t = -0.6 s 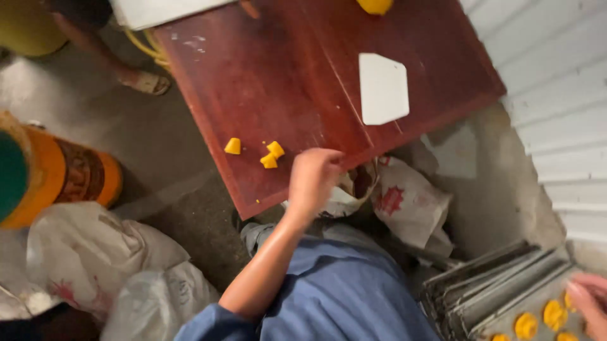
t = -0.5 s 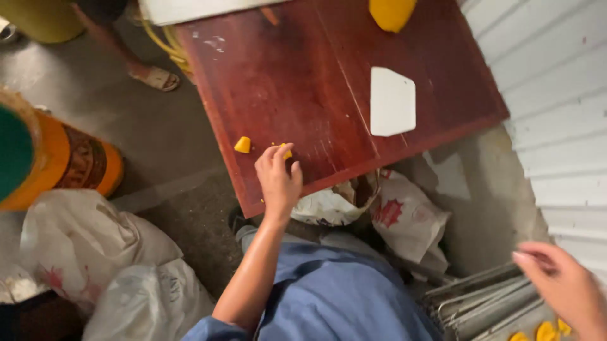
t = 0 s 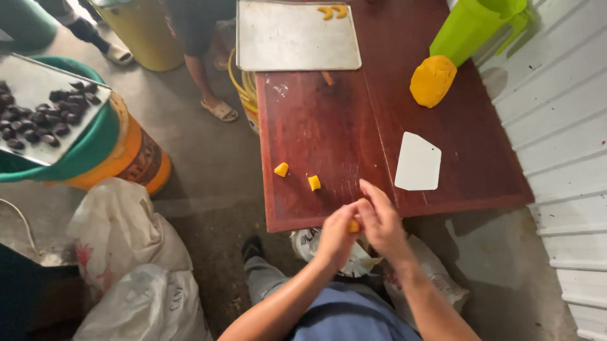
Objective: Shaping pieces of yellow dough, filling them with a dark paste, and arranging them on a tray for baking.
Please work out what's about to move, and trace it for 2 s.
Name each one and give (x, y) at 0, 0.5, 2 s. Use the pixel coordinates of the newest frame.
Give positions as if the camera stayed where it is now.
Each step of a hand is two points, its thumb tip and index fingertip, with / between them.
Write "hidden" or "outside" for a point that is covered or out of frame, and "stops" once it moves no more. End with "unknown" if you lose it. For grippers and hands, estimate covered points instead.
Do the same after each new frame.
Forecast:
left hand: (347, 209)/(360, 208) (344, 223)/(352, 203) (336, 225)/(350, 226)
right hand: (363, 207)/(361, 189) (332, 232)/(346, 191) (331, 234)/(341, 186)

